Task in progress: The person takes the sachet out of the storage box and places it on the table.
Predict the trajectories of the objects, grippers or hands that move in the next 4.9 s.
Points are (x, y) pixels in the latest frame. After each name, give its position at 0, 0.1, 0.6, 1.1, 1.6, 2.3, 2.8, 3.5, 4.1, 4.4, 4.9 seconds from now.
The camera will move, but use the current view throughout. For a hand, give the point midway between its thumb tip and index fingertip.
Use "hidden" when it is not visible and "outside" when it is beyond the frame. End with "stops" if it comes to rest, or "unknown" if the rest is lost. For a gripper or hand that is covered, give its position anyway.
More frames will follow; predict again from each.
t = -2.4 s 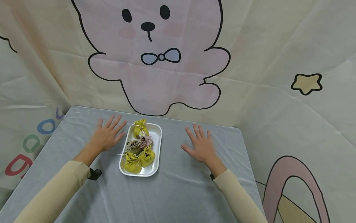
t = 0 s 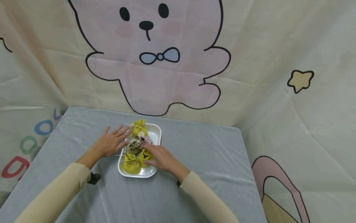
yellow drawstring sachet: (145, 158) (145, 158) (145, 158) (145, 159) (145, 160) (145, 158) (146, 155) (154, 146) (169, 138) (178, 135) (184, 139)
right hand: (144, 155) (144, 156) (144, 155) (145, 156) (146, 155) (147, 153) (150, 149) (158, 140) (175, 131) (184, 130) (190, 133)

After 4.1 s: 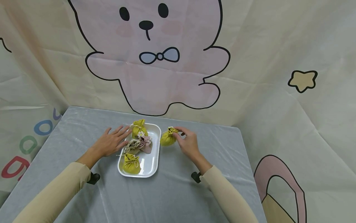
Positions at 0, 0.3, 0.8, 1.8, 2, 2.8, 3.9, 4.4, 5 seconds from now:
yellow drawstring sachet: (168, 138) (178, 135) (184, 139) stops
right hand: (175, 131) (184, 130) (189, 133) (189, 136) (188, 136) (166, 138) (137, 155) (132, 160) (132, 161)

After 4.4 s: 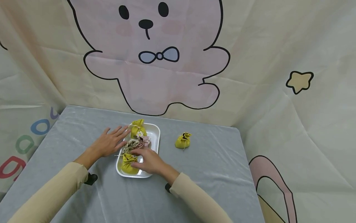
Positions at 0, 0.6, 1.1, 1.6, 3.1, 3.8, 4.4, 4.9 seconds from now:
yellow drawstring sachet: (129, 165) (129, 165) (130, 165) (134, 164) (159, 144) (171, 141) stops
right hand: (131, 160) (130, 162) (132, 162) (135, 160) (162, 140) (174, 136) stops

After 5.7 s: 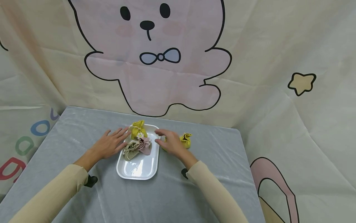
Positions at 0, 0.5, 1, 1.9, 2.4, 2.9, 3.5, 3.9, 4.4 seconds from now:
right hand: (156, 136) (148, 141) (141, 143) (140, 144) (142, 144) (143, 143) (145, 140) (146, 138) (151, 134)

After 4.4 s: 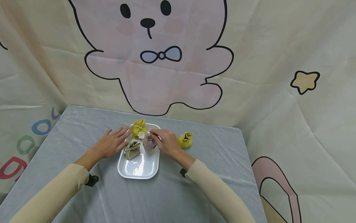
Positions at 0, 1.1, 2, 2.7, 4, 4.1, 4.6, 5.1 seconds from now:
pink drawstring sachet: (149, 143) (166, 148) (167, 158) (167, 163) (166, 156) stops
right hand: (152, 134) (169, 140) (171, 153) (170, 156) (158, 147) (155, 146) (142, 143) (137, 146)

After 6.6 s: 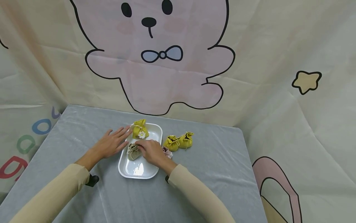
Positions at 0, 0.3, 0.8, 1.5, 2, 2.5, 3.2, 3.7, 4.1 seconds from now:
gray-green drawstring sachet: (133, 152) (136, 153) (138, 154) (140, 150) (151, 144) (164, 142) (176, 144) (181, 147) (182, 150)
right hand: (137, 146) (138, 147) (139, 146) (143, 141) (156, 135) (170, 132) (183, 135) (188, 139) (188, 142)

